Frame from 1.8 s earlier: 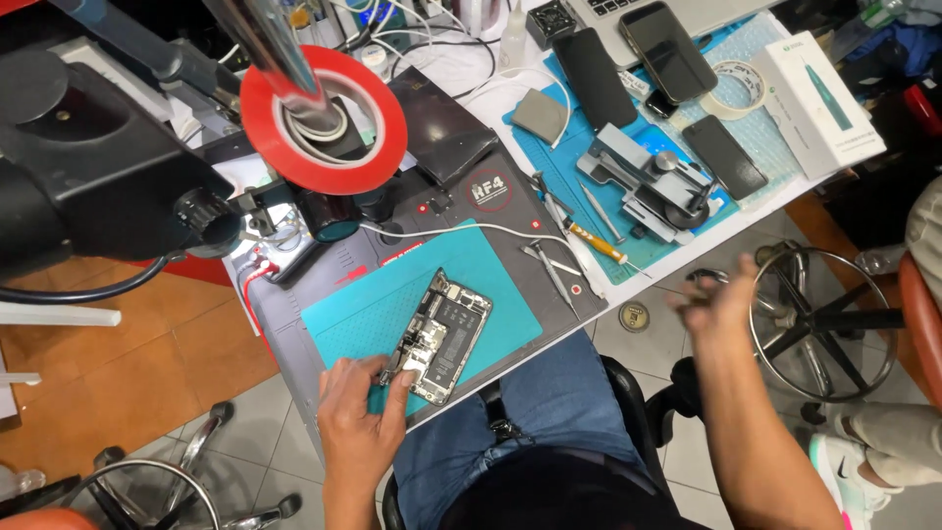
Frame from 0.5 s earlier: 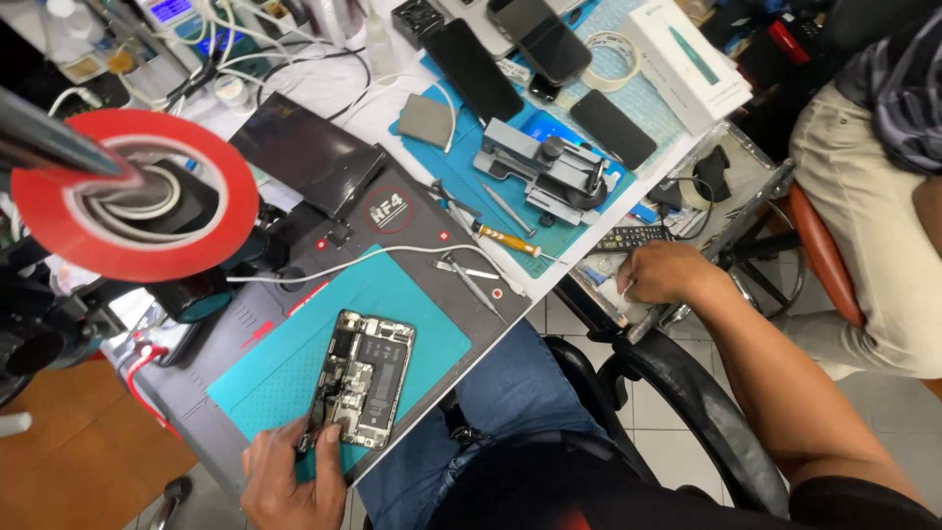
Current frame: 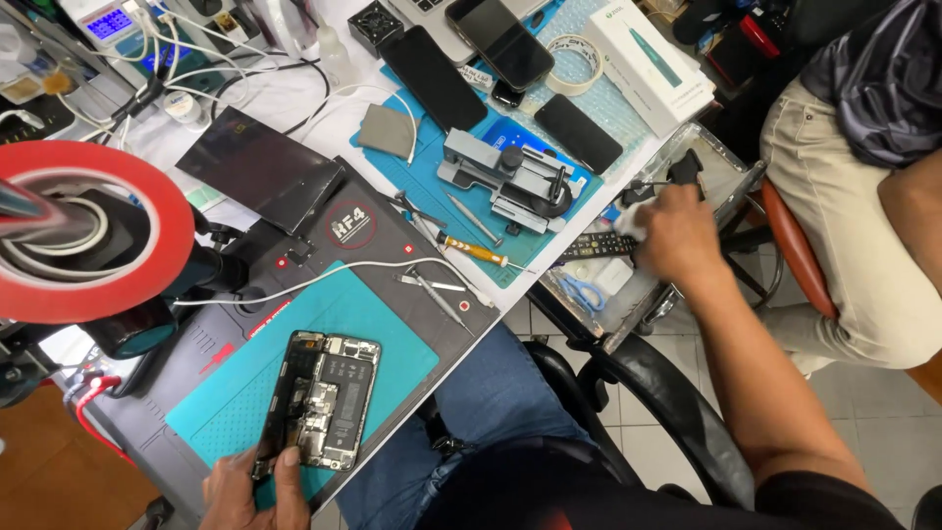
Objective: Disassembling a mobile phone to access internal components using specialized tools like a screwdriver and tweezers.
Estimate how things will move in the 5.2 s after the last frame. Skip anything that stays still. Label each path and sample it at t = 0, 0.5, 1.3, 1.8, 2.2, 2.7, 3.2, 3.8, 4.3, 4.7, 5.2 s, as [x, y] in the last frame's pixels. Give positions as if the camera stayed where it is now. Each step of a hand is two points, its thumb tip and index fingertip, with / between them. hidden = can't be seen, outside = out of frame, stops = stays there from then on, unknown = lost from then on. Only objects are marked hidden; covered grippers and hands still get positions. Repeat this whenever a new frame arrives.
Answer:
opened phone body with battery: [340, 402] [340, 407] [337, 411] [317, 420] [309, 423] [322, 420] stops
phone screen assembly: [290, 397] [291, 401] [290, 403] [280, 414] [273, 420] [283, 410] stops
metal tweezers: hidden hidden hidden hidden hidden [455, 339] [446, 392] [395, 433] [388, 442] stops
workbench drawer: [655, 243] [652, 233] [579, 278] [579, 278] [579, 278] [579, 278] [579, 278] [579, 278] hidden hidden hidden
crumpled white tissue: [631, 222] [597, 270] [597, 270] [597, 270] [597, 270] [597, 270] [597, 270] hidden hidden hidden hidden
left hand: [293, 452]/[275, 448] [291, 454]/[274, 451] [292, 457]/[282, 455] [275, 467]/[271, 456] [265, 475]/[265, 457] [278, 471]/[276, 454] [287, 463]/[278, 451] stops
right hand: [652, 249]/[633, 230] [580, 283]/[555, 279] [570, 283]/[554, 279] unknown

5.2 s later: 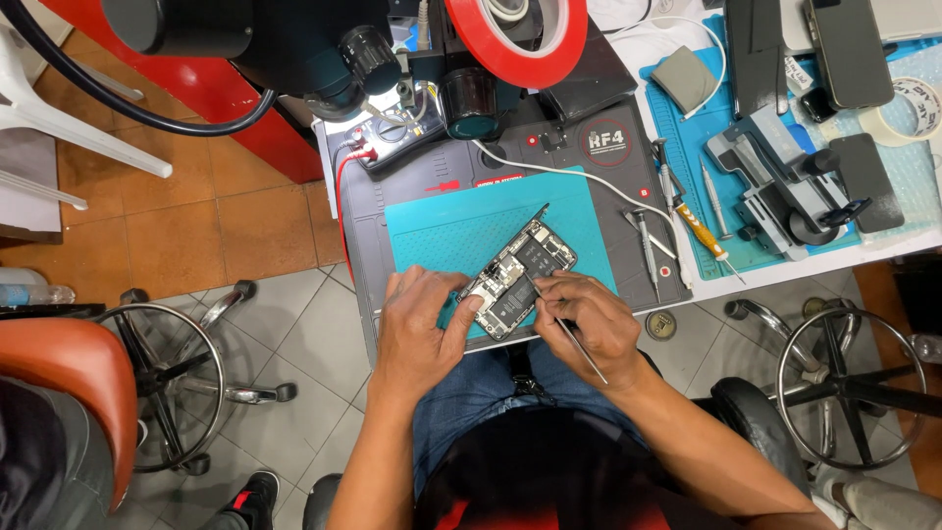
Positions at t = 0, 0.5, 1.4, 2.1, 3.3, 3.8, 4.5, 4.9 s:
phone screen assembly: [503, 252] [503, 252] [499, 247] [512, 232] stops
metal tweezers: [568, 330] [574, 330] [589, 317] [566, 325] [545, 328] stops
left hand: [481, 297]/[472, 286] [481, 297]/[472, 286] [476, 294]/[471, 282] [461, 255]/[470, 237] stops
right hand: [535, 294]/[545, 313] [540, 296]/[550, 313] [543, 304]/[567, 279] [525, 296]/[568, 304] [518, 285]/[525, 306] stops

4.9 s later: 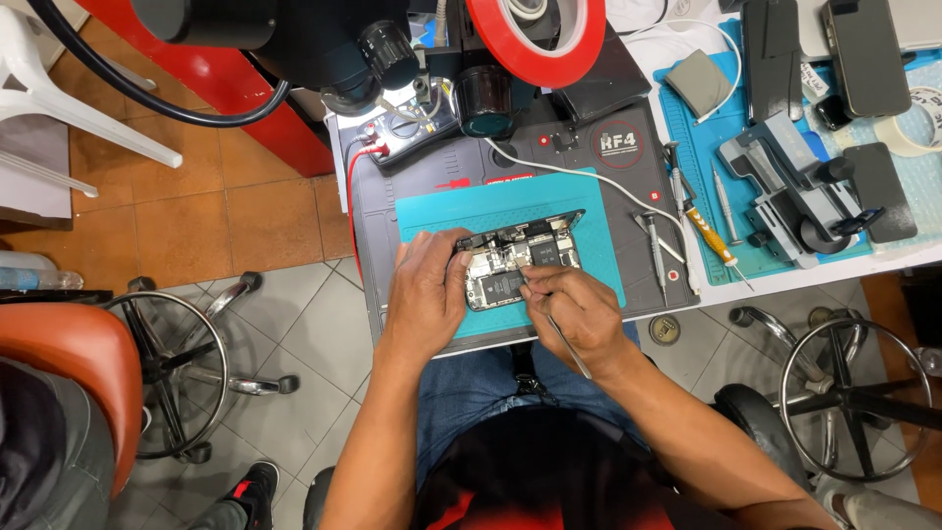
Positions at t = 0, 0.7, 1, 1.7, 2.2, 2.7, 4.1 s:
right hand: [528, 283]/[536, 305] [531, 284]/[536, 305] [530, 284]/[536, 306] [531, 285]/[537, 305] [509, 293]/[520, 314] [508, 289]/[519, 309] [508, 285]/[525, 310]

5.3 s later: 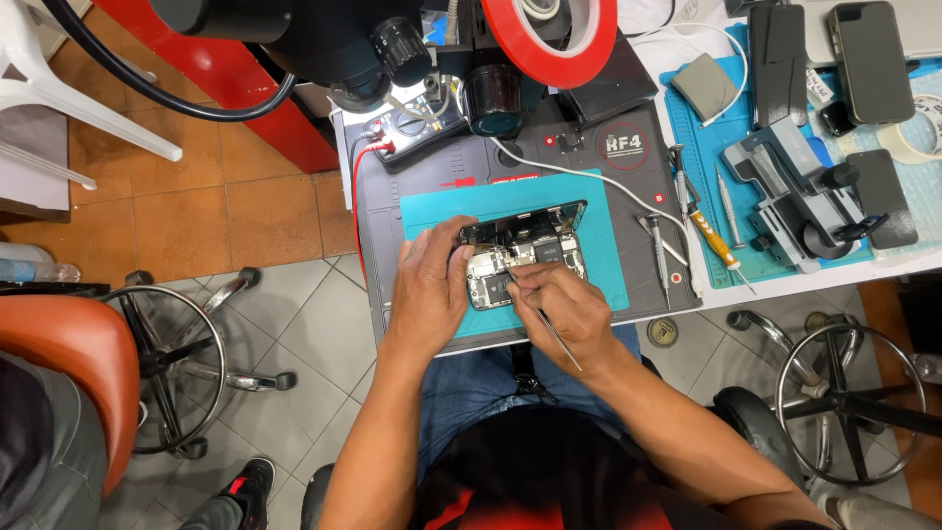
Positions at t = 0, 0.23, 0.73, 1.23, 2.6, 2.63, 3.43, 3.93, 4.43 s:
phone screen assembly: [523, 224] [523, 224] [523, 224] [523, 224] [498, 210] [498, 211] [494, 209] [482, 201] [465, 190]
metal tweezers: [545, 319] [546, 319] [545, 321] [547, 321] [687, 332] [688, 332] [577, 274] [761, 218] [723, 259]
left hand: [468, 247]/[475, 220] [467, 247]/[476, 220] [466, 247]/[477, 220] [466, 247]/[476, 220] [439, 243]/[442, 216] [438, 243]/[442, 215] [438, 242]/[440, 218] [435, 234]/[428, 216] [418, 234]/[408, 212]
right hand: [513, 283]/[526, 307] [514, 284]/[528, 308] [514, 283]/[526, 305] [517, 287]/[528, 307] [642, 286]/[663, 298] [641, 286]/[661, 298] [553, 221]/[558, 228] [742, 181]/[734, 186] [697, 185]/[717, 217]

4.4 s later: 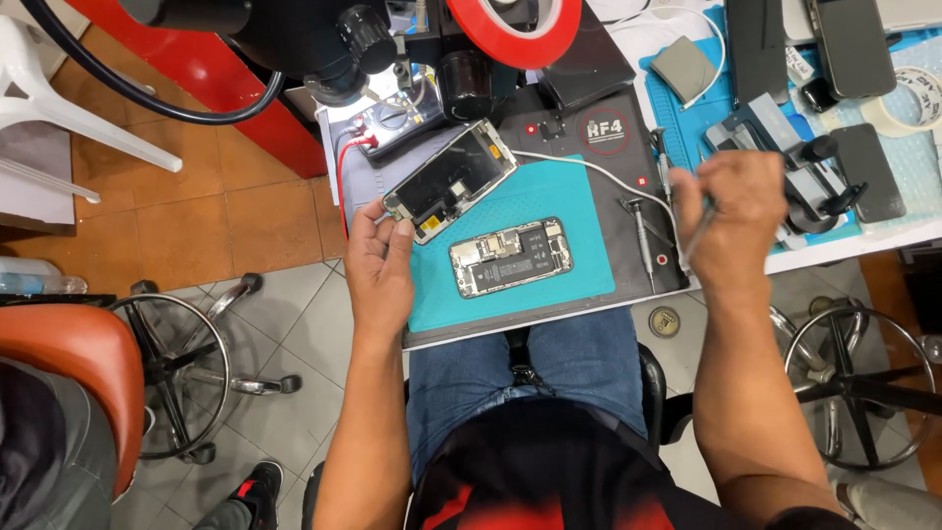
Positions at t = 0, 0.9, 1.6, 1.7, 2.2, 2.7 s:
opened phone body with battery: [509, 258] [509, 258] [542, 240] [596, 174] [591, 58] [589, 66]
phone screen assembly: [449, 180] [389, 258] [404, 265] [414, 264] [465, 236] [470, 228]
metal tweezers: [698, 233] [655, 153] stops
left hand: [405, 224]/[395, 203] [362, 309]/[335, 276] [421, 323]/[372, 292] [432, 320]/[383, 289] [489, 292]/[440, 263] [484, 288]/[457, 270]
right hand: [678, 166]/[700, 197] [587, 233]/[602, 172] [554, 275]/[559, 210] [598, 215]/[629, 150] [579, 94]/[616, 32] [583, 95]/[604, 19]

